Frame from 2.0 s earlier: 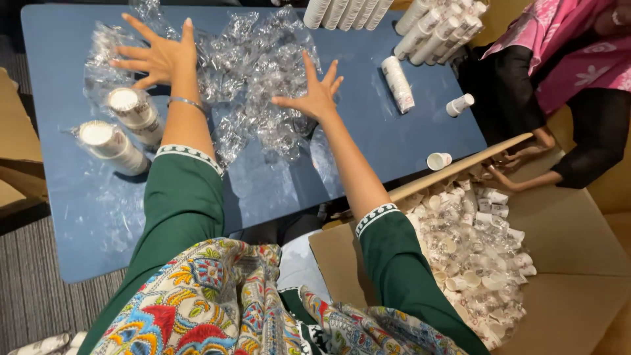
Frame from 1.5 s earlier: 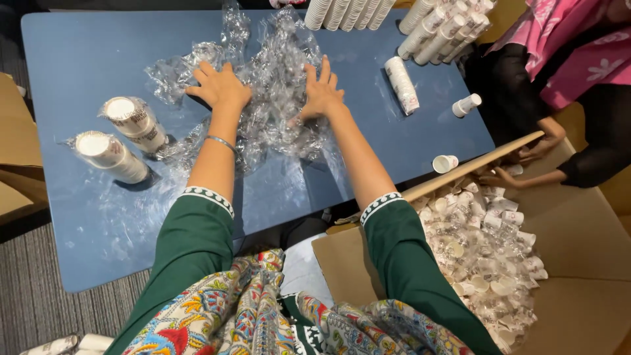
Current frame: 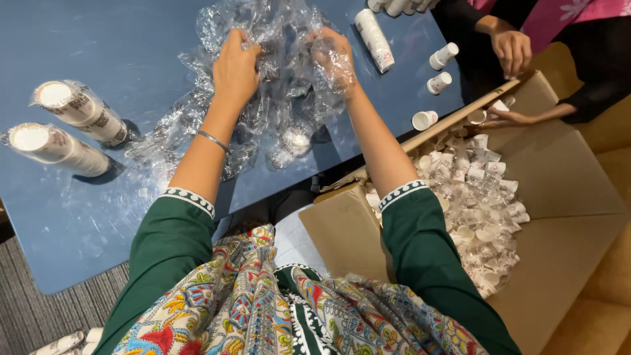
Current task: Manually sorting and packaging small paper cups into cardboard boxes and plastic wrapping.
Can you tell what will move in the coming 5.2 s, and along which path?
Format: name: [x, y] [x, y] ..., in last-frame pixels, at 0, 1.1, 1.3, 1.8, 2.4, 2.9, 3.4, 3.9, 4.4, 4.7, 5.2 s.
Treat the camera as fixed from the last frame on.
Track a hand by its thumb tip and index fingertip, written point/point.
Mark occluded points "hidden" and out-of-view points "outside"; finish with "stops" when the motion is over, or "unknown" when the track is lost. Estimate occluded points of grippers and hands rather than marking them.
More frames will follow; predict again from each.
large bunch of clear plastic wrappers: [291, 59] [470, 96] [521, 158] [494, 201] [483, 195] [479, 205] [480, 223] stops
crumpled clear plastic wrappers: [170, 140] [170, 140] [170, 140] [170, 140] [170, 140] [170, 140] [170, 140] [170, 140] [202, 124] [242, 120] [251, 140]
small bunch of clear plastic wrappers: hidden [315, 83] [315, 83] [315, 83] [315, 83] [315, 83] [315, 83] [315, 83] [315, 83] [248, 34] [278, 52]
left hand: [249, 65]/[256, 52] [368, 88]/[396, 79] [449, 144]/[483, 143] [472, 195]/[481, 154] [441, 127]/[429, 102] [423, 132]/[426, 110] [415, 110]/[419, 94] [266, 123]/[239, 58] [245, 132]/[237, 108] [258, 123]/[259, 113] [304, 170]/[293, 123]
right hand: [312, 54]/[310, 39] [470, 93]/[467, 80] [519, 154]/[514, 144] [511, 196]/[513, 184] [415, 186]/[434, 154] [461, 218]/[458, 198] [478, 189]/[476, 176] [307, 90]/[322, 47] [316, 54]/[320, 43] [257, 68]/[246, 42] [302, 64]/[300, 54]

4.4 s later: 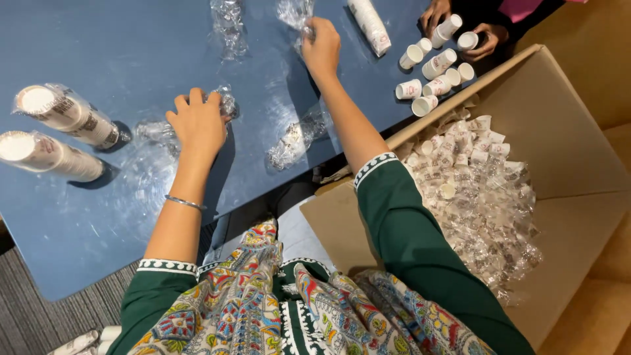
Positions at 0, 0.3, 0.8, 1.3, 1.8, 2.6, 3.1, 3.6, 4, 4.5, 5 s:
crumpled clear plastic wrappers: [182, 123] [225, 118] [236, 140] [248, 137] [255, 123] [474, 154] [478, 206] [500, 210] hidden hidden hidden
small bunch of clear plastic wrappers: [229, 28] [217, 23] [265, 36] [321, 98] [313, 83] [482, 159] [483, 207] [505, 212] hidden hidden hidden
left hand: [232, 126]/[221, 101] [244, 117]/[245, 106] [298, 165]/[283, 114] [295, 149]/[290, 120] [278, 106]/[279, 93] [467, 142]/[463, 108] [390, 152]/[392, 152] [385, 155]/[388, 155] [381, 155]/[383, 151] [372, 156]/[375, 149] [376, 151]/[380, 142]
right hand: [302, 33]/[306, 20] [238, 53]/[223, 25] [288, 46]/[285, 35] [333, 106]/[323, 92] [327, 102]/[324, 93] [469, 144]/[474, 134] [461, 218]/[474, 194] [377, 203]/[391, 161] [391, 176]/[394, 149] [387, 203]/[395, 192] [384, 166]/[391, 153]

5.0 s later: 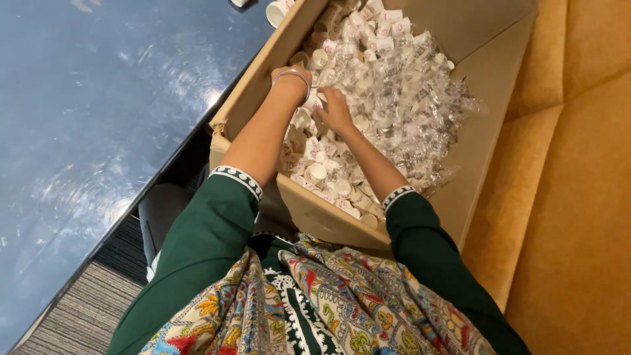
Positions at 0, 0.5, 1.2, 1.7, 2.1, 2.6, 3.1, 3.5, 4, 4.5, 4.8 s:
plastic-wrapped sleeve of paper cups: hidden hidden hidden hidden hidden hidden hidden hidden hidden [354, 51] [213, 23]
white paper cup with red print: hidden [331, 110] [364, 92] [328, 66] [321, 64] [323, 67] [327, 66] [326, 72] hidden hidden hidden
left hand: [298, 95]/[301, 83] [297, 94]/[302, 83] [313, 83]/[316, 76] [335, 78]/[329, 59] [326, 76]/[315, 55] [328, 77]/[319, 53] [331, 79]/[322, 54] [329, 84]/[321, 61] [309, 96]/[309, 81] [295, 98]/[296, 83] [282, 97]/[281, 81]
right hand: [315, 109]/[317, 92] [331, 120]/[325, 100] [353, 101]/[363, 73] [344, 95]/[343, 79] [284, 164]/[273, 149] [295, 175]/[284, 165] [325, 137]/[326, 127] [280, 157]/[281, 154] [292, 147]/[293, 137] [379, 47]/[380, 11] outside

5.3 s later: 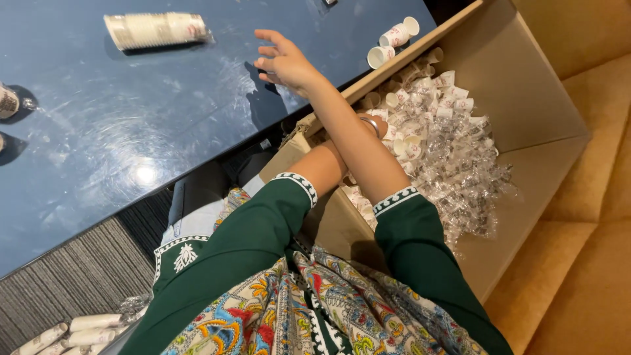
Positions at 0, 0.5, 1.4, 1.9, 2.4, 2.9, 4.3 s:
left hand: [274, 126]/[276, 112] [322, 178]/[324, 165] [367, 142]/[365, 131] [368, 143]/[365, 134] [360, 136]/[360, 129] [368, 142]/[364, 131] [384, 141]/[381, 126]
right hand: [261, 64]/[259, 33] [408, 86]/[406, 75] [395, 186]/[404, 156] [379, 219]/[371, 213] [401, 203]/[402, 187] [406, 178]/[408, 171] [391, 198]/[385, 181]

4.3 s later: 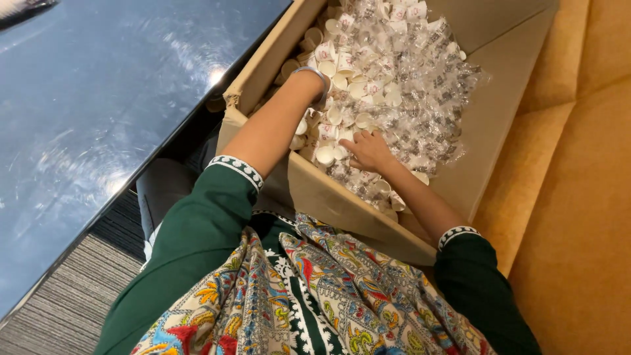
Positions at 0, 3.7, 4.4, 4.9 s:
right hand: [353, 157]/[343, 141] [355, 142]/[352, 127] [429, 116]/[439, 104] [377, 120]/[374, 116]

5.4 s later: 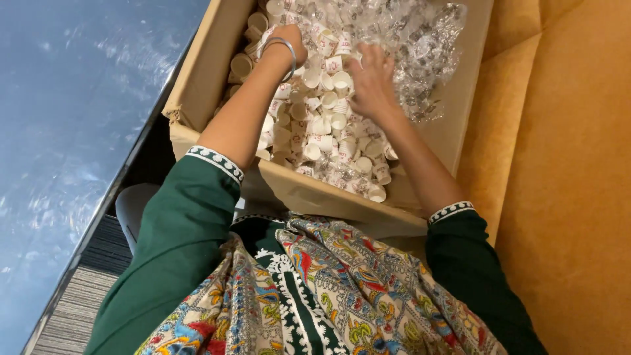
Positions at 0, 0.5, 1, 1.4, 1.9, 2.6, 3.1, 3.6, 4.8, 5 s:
short stack of white paper cups: hidden hidden hidden [325, 101] [333, 86] [303, 74] [279, 56] [282, 60] [288, 62] [288, 57]
left hand: [300, 49]/[295, 39] [302, 51]/[298, 40] [309, 52]/[305, 40] [304, 57]/[299, 45] [303, 59]/[302, 52] [299, 95]/[300, 62] [283, 77]/[276, 52] [282, 79]/[273, 57] [292, 83]/[279, 54] [295, 85]/[284, 53]
right hand: [366, 91]/[350, 68] [321, 127]/[330, 132] [307, 120]/[312, 101] [330, 108]/[333, 88] [329, 95]/[332, 68] [305, 86]/[309, 57] [275, 101]/[268, 85] [290, 75]/[294, 70] [302, 55]/[306, 59] [296, 63]/[293, 59]

